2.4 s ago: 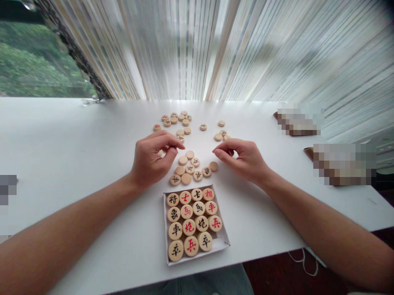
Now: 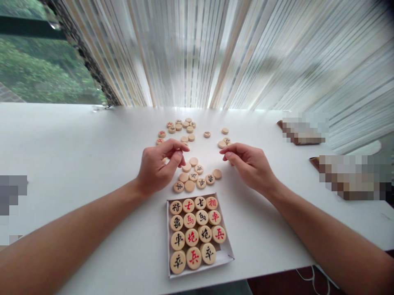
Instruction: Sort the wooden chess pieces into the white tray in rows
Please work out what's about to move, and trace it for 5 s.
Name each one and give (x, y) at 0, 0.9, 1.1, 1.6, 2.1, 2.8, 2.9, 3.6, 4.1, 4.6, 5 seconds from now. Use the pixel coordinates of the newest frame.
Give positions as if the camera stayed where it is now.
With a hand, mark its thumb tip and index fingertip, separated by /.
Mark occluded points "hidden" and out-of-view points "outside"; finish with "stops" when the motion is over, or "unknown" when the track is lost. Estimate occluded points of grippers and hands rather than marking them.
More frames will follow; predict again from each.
wooden chess piece with black 卒: (199, 169) (199, 169) (199, 169) (199, 169) (200, 169) (210, 162) (209, 162) (206, 166) (205, 166) (205, 170) (206, 172)
left hand: (180, 152)/(188, 153) (186, 160)/(194, 160) (185, 161)/(194, 162) (187, 160)/(195, 161) (191, 164)/(198, 163) (193, 162)/(197, 162) (197, 165)/(199, 164) (203, 169)/(203, 168) (202, 170)/(203, 170) (204, 169)/(202, 174) (205, 173)/(205, 174)
right hand: (225, 154)/(219, 155) (208, 177)/(204, 174) (207, 179)/(202, 175) (205, 168)/(202, 165) (200, 172)/(198, 167) (207, 164)/(207, 158) (207, 166)/(210, 160) (206, 169)/(207, 165) (206, 170)/(206, 167) (204, 170)/(205, 169) (203, 176)/(207, 171)

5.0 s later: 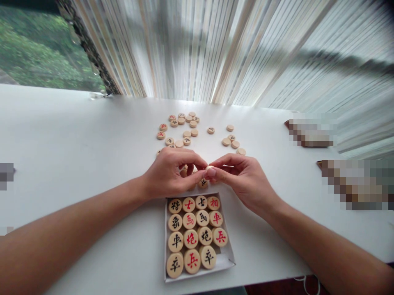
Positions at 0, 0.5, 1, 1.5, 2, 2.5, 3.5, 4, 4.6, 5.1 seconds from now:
left hand: (208, 171)/(208, 173) (206, 169)/(210, 161) (209, 172)/(210, 161) (213, 176)/(214, 167) (212, 176)/(216, 168) (211, 176)/(214, 166) (213, 184)/(220, 171) (213, 181)/(219, 169) (214, 179)/(217, 164) (212, 173)/(212, 165)
right hand: (206, 175)/(210, 169) (210, 167)/(207, 159) (207, 168)/(204, 165) (208, 170)/(205, 171) (207, 175)/(208, 174) (210, 173)/(203, 172) (206, 181)/(208, 182) (213, 170)/(207, 177) (207, 182)/(211, 168) (212, 170)/(206, 167)

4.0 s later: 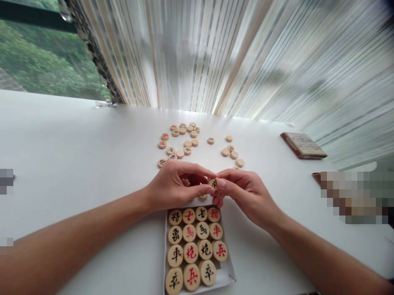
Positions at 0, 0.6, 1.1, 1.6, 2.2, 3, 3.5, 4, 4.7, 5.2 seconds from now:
wooden chess piece with black 卒: (214, 184) (215, 180) (213, 178) (213, 177) (213, 182) (212, 185) (212, 186) (213, 184) (216, 189) (241, 256)
left hand: (214, 192)/(220, 180) (215, 190)/(218, 175) (213, 184)/(213, 176) (212, 182)/(212, 173) (215, 194)/(220, 178) (215, 195)/(215, 182) (214, 193)/(216, 184) (215, 194)/(214, 181) (202, 185)/(214, 184) (193, 176)/(205, 178)
right hand: (214, 182)/(208, 188) (209, 193)/(211, 178) (213, 181)/(207, 177) (214, 185)/(209, 173) (214, 179)/(213, 196) (212, 182)/(215, 198) (204, 187)/(215, 201) (208, 191)/(211, 198) (213, 199)/(211, 190) (243, 268)/(236, 256)

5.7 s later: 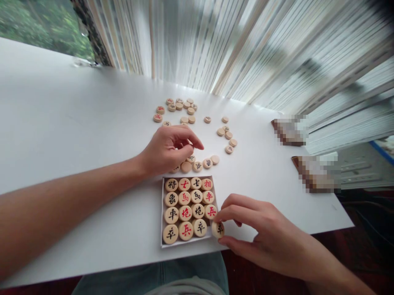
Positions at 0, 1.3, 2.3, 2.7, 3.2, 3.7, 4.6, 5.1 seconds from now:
wooden chess piece with black 卒: (218, 229) (210, 225) stops
wooden chess piece with red 兵: (158, 118) (158, 118) (158, 118) (158, 118) (158, 118) (157, 117) (185, 108) (212, 132)
left hand: (191, 148)/(203, 151) (191, 144)/(201, 148) (161, 111)/(168, 111) (142, 93)/(149, 91) (154, 106)/(156, 103) (159, 121)/(155, 116) (199, 115)/(189, 115) (213, 136)/(216, 133)
right hand: (223, 236)/(215, 229) (232, 215)/(221, 213) (229, 123)/(224, 126) (235, 122)/(230, 122) (226, 128)/(221, 127) (226, 128)/(221, 127) (218, 130)/(212, 131) (211, 132)/(210, 145)

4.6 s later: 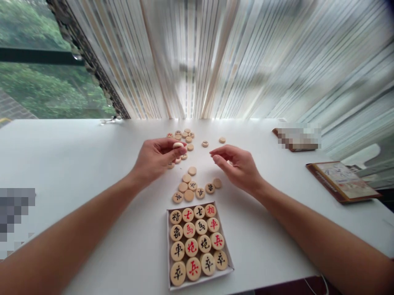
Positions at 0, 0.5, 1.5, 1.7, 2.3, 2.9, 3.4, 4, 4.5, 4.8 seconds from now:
wooden chess piece with red 兵: (179, 146) (204, 162) (204, 165) (204, 165) (204, 163) (205, 169) (205, 167) (206, 163) stops
left hand: (191, 149)/(185, 147) (208, 164)/(211, 159) (211, 168)/(211, 164) (210, 167)/(213, 164) (208, 171)/(208, 157) (211, 180)/(216, 169) (209, 176)/(211, 161) (207, 170)/(208, 159) (206, 170)/(208, 156) (208, 170)/(208, 156)
right hand: (213, 155)/(209, 156) (203, 162)/(208, 172) (202, 169)/(204, 169) (203, 167)/(205, 170) (204, 169)/(203, 164) (198, 177)/(208, 176) (205, 167)/(203, 171) (201, 176)/(204, 166) (207, 162)/(200, 165) (204, 166)/(198, 163)

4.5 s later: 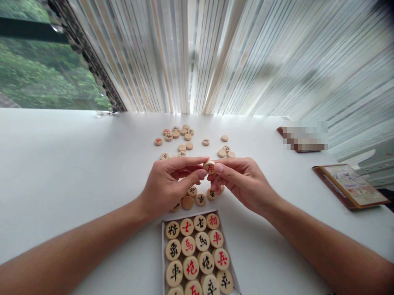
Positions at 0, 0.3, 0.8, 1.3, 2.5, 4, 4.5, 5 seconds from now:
left hand: (209, 175)/(211, 159) (211, 176)/(211, 158) (216, 186)/(223, 174) (210, 178)/(214, 160) (206, 172)/(207, 164) (209, 179)/(209, 173) stops
right hand: (212, 166)/(202, 169) (208, 172)/(199, 166) (203, 179)/(211, 184) (206, 178)/(199, 172) (207, 174)/(201, 161) (209, 178)/(204, 170) stops

